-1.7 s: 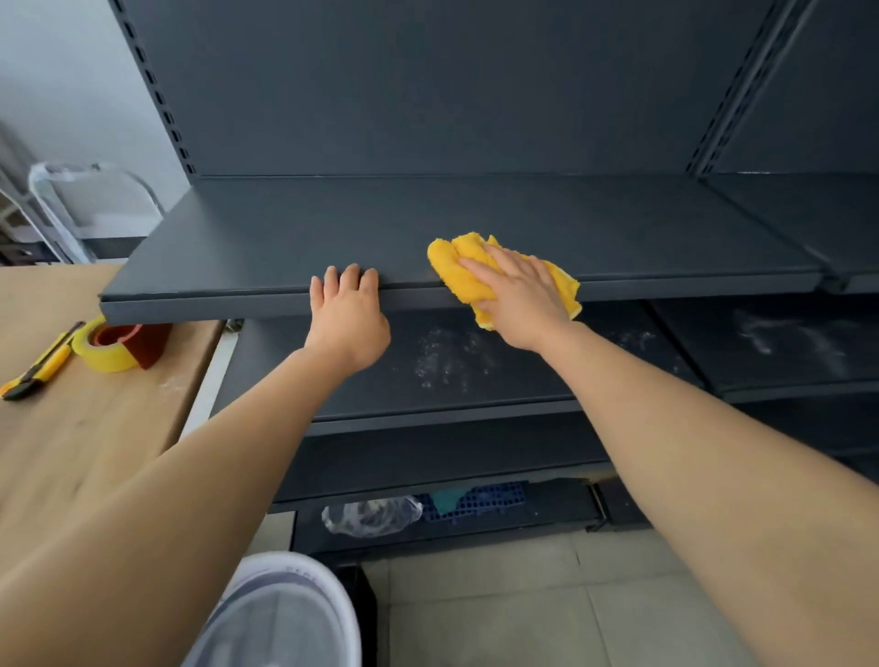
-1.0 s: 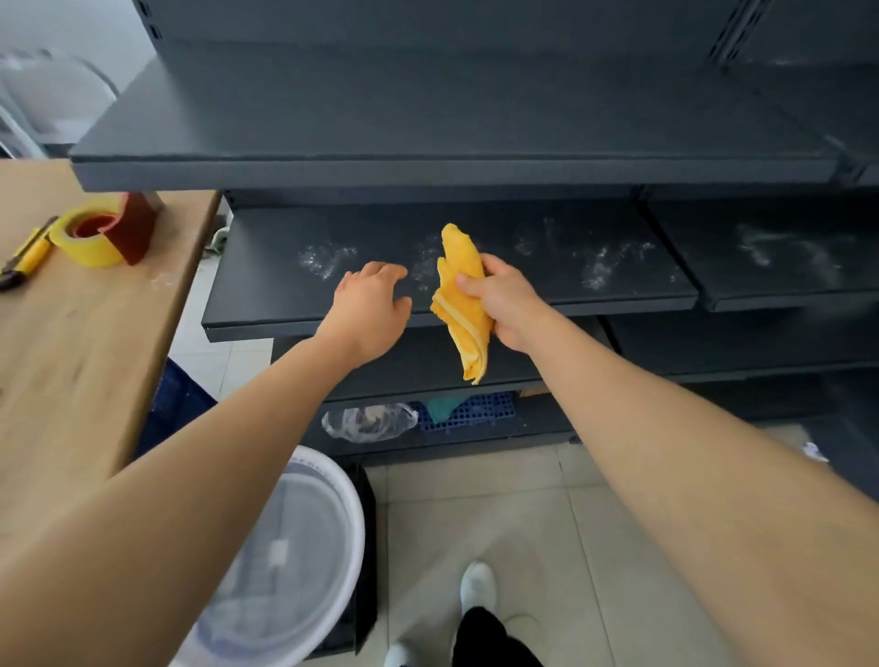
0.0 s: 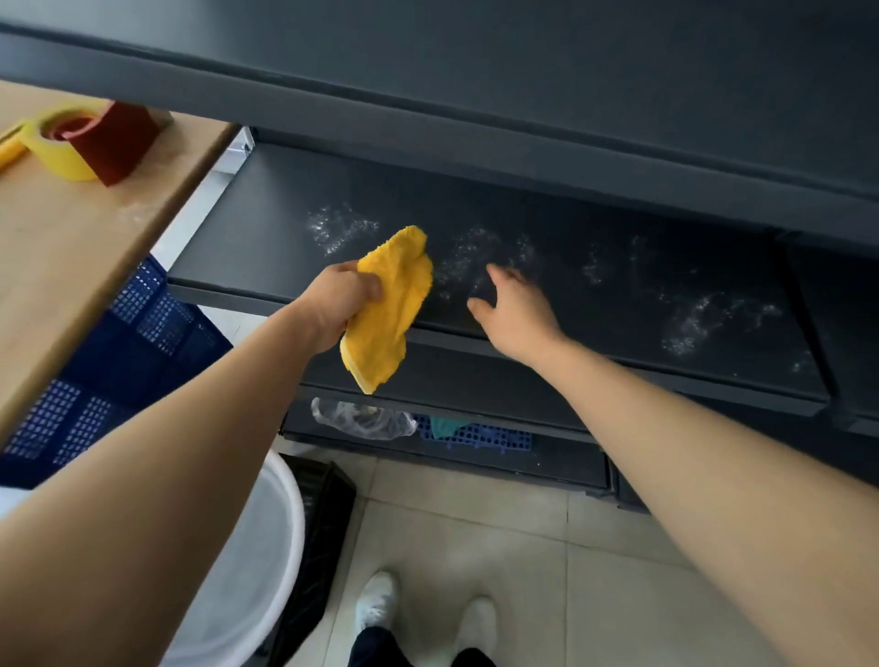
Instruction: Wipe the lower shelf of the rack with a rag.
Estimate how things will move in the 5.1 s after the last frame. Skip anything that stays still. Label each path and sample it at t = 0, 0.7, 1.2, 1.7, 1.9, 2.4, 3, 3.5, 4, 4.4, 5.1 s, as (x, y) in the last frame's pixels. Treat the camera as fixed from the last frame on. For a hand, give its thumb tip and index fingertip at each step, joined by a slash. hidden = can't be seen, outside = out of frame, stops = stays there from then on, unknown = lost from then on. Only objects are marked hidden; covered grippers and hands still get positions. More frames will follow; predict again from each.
yellow rag: (387, 308) (349, 283) (277, 251) (261, 241) (259, 222) (417, 257) (401, 273) (483, 283) (448, 233) (546, 259) (550, 291)
left hand: (382, 293)/(380, 270) (354, 278)/(349, 253) (303, 261)/(300, 222) (271, 242)/(254, 214) (282, 226)/(269, 190) (438, 270)/(447, 237) (429, 282)/(418, 245) (503, 294)/(495, 259) (484, 236)/(460, 208) (579, 276)/(572, 243) (590, 306)/(567, 270)
right hand: (471, 295)/(492, 260) (395, 309)/(430, 258) (395, 298)/(413, 259) (392, 297)/(413, 257) (398, 293)/(419, 248) (479, 294)/(519, 249) (535, 333)/(577, 289) (553, 336)/(587, 296) (562, 322)/(608, 270) (566, 325)/(613, 274) (638, 340)/(667, 295)

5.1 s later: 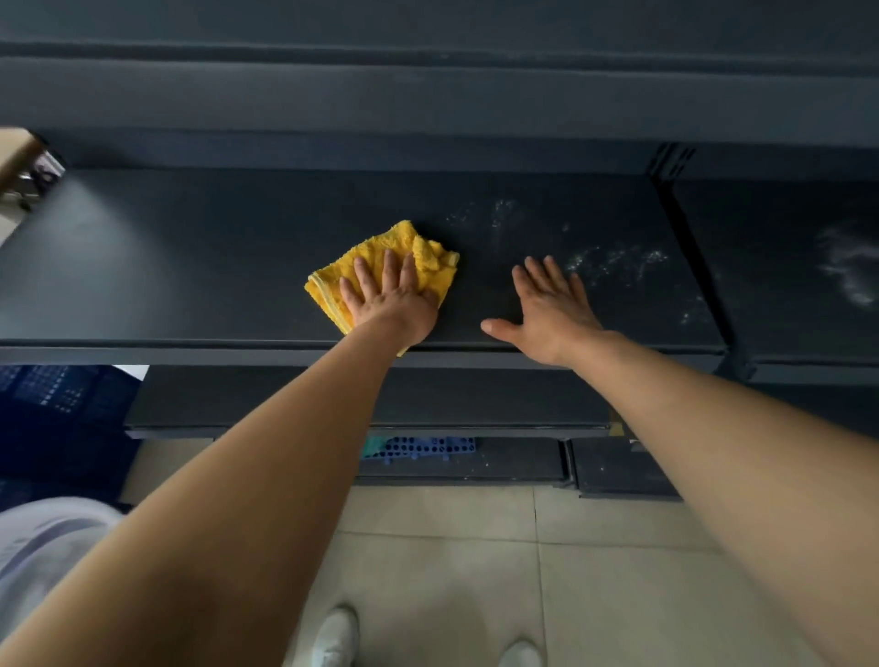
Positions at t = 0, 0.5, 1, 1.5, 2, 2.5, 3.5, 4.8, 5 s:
yellow rag: (385, 278) (372, 292) (491, 285) (424, 257) (469, 217) (614, 251) (610, 293) (615, 288) (554, 277)
left hand: (430, 287)/(404, 250) (412, 292)/(377, 259) (540, 299)/(512, 255) (456, 256)/(429, 222) (513, 219)/(491, 190) (663, 266)/(644, 233) (667, 299)/(632, 263) (660, 291)/(626, 255) (598, 274)/(559, 246)
right hand: (484, 317)/(519, 259) (533, 319)/(564, 258) (558, 326)/(609, 268) (556, 305)/(601, 243) (592, 273)/(621, 225) (685, 277)/(708, 239) (707, 345)/(742, 266) (731, 343)/(754, 285) (730, 343)/(753, 284)

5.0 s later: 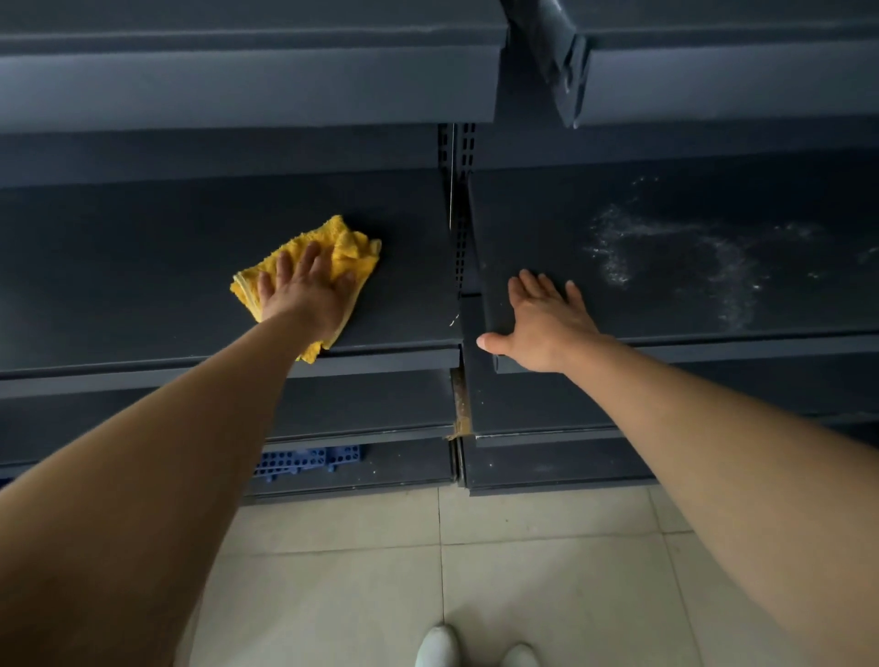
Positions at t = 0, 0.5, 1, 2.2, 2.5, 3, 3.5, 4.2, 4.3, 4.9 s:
yellow rag: (309, 279) (412, 289) (503, 292) (438, 247) (381, 295) (509, 291) (614, 266) (567, 223) (611, 222) (617, 266)
left hand: (349, 272)/(321, 246) (444, 296)/(439, 261) (541, 291)/(526, 262) (420, 270)/(429, 215) (418, 304)/(405, 268) (553, 298)/(544, 255) (672, 275)/(648, 236) (617, 229)/(591, 196) (666, 226)/(639, 195) (664, 272)/(632, 238)
right hand: (479, 333)/(513, 271) (478, 333)/(514, 272) (574, 332)/(609, 256) (553, 300)/(583, 233) (532, 308)/(559, 245) (597, 305)/(624, 243) (685, 308)/(727, 240) (718, 283)/(741, 227) (732, 283)/(755, 228) (791, 268)/(797, 229)

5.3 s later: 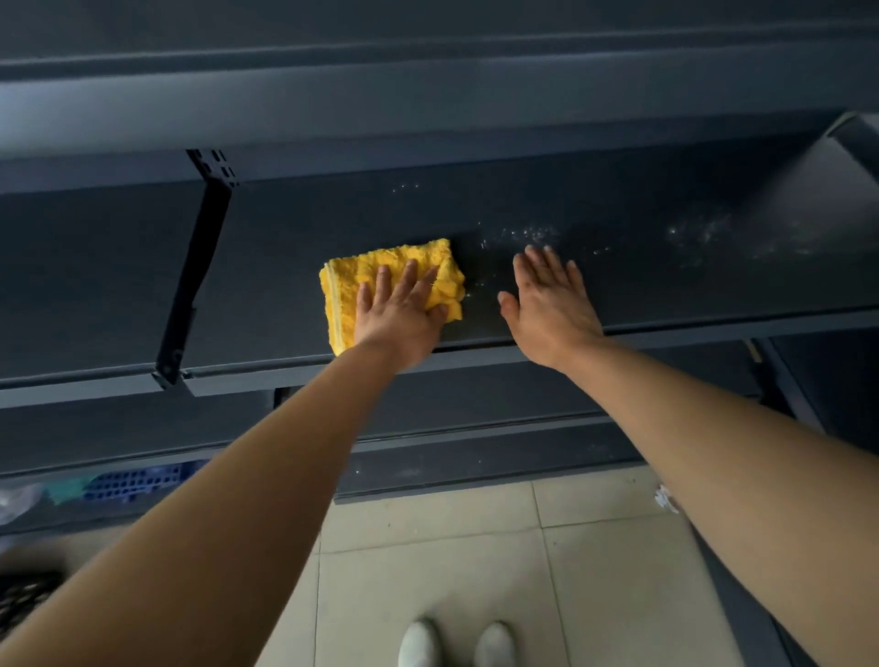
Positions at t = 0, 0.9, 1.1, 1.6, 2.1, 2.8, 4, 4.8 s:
yellow rag: (391, 290) (332, 223) (367, 200) (490, 240) (410, 294) (599, 280) (608, 257) (727, 275)
left hand: (442, 301)/(428, 259) (383, 226)/(355, 195) (413, 205)/(393, 173) (537, 251)/(527, 215) (463, 292)/(435, 260) (644, 287)/(617, 248) (649, 274)/(632, 235) (782, 280)/(757, 238)
right hand: (504, 290)/(521, 250) (507, 257)/(527, 219) (526, 245)/(544, 209) (569, 256)/(585, 220) (593, 306)/(609, 244) (713, 307)/(730, 245) (758, 261)/(769, 212) (837, 285)/(843, 243)

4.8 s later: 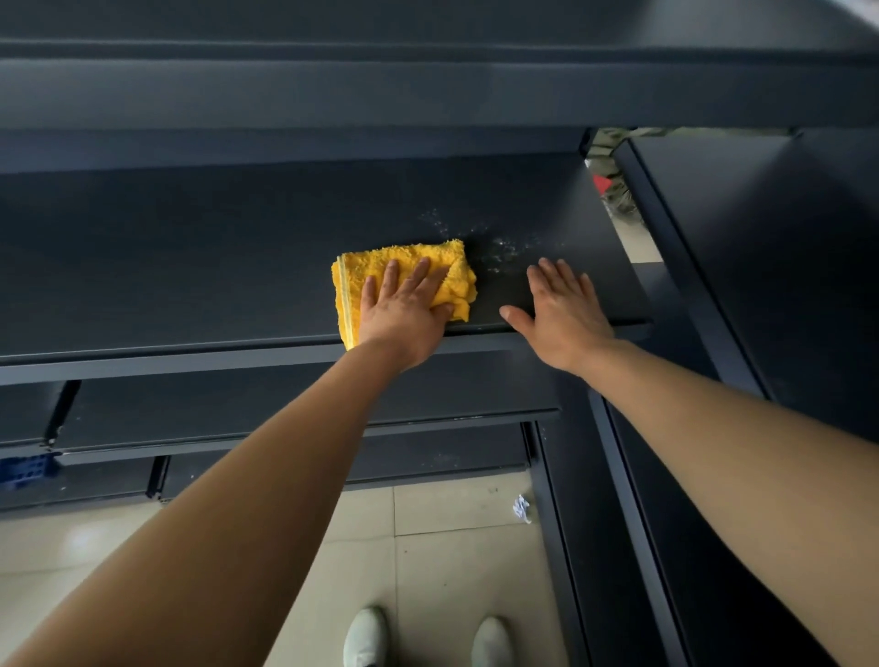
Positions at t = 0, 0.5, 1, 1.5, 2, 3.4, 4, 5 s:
yellow rag: (402, 289) (335, 257) (417, 217) (459, 256) (369, 279) (548, 216) (534, 266) (595, 302)
left hand: (448, 296)/(440, 253) (383, 261)/(363, 225) (467, 226)/(453, 193) (500, 273)/(500, 232) (416, 286)/(403, 249) (596, 239)/(590, 202) (574, 294)/(585, 256) (630, 334)/(657, 287)
right hand: (505, 303)/(533, 261) (496, 298)/(535, 236) (497, 295)/(544, 228) (495, 295)/(539, 233) (509, 308)/(542, 247) (640, 263)/(654, 230) (606, 265)/(628, 225) (681, 336)/(680, 256)

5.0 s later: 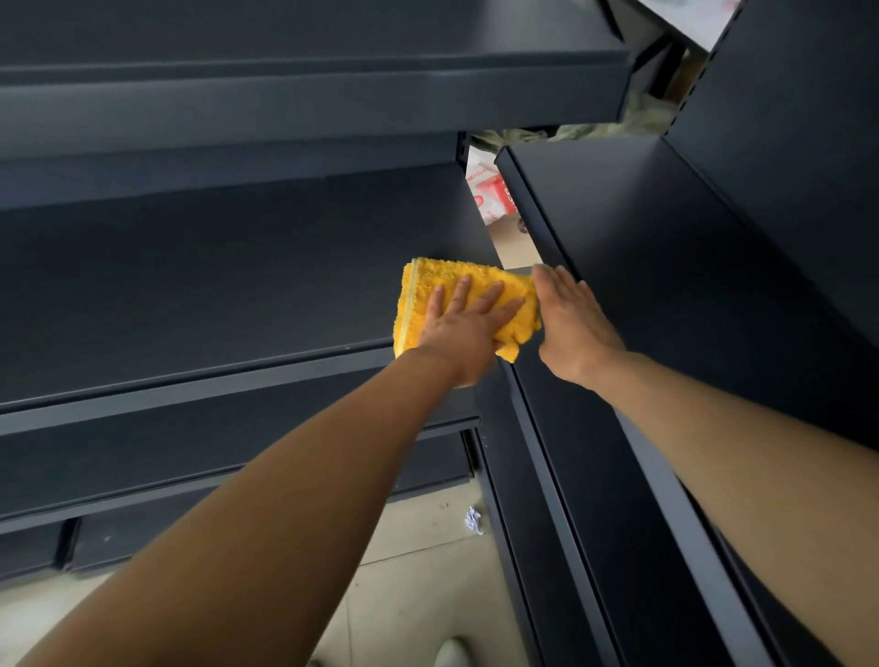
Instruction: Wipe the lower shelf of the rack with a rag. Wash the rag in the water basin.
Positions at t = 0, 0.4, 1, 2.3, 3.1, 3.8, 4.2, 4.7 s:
yellow rag: (463, 309) (353, 325) (84, 372) (453, 311) (191, 370) outside outside hidden
left hand: (498, 338)/(520, 289) (379, 356)/(409, 306) (124, 398)/(141, 338) (475, 345)/(512, 310) (148, 387)/(156, 323) outside unknown
right hand: (546, 334)/(535, 257) (461, 329)/(454, 260) (271, 366)/(289, 299) (531, 332)/(538, 271) (161, 430)/(208, 277) outside outside unknown

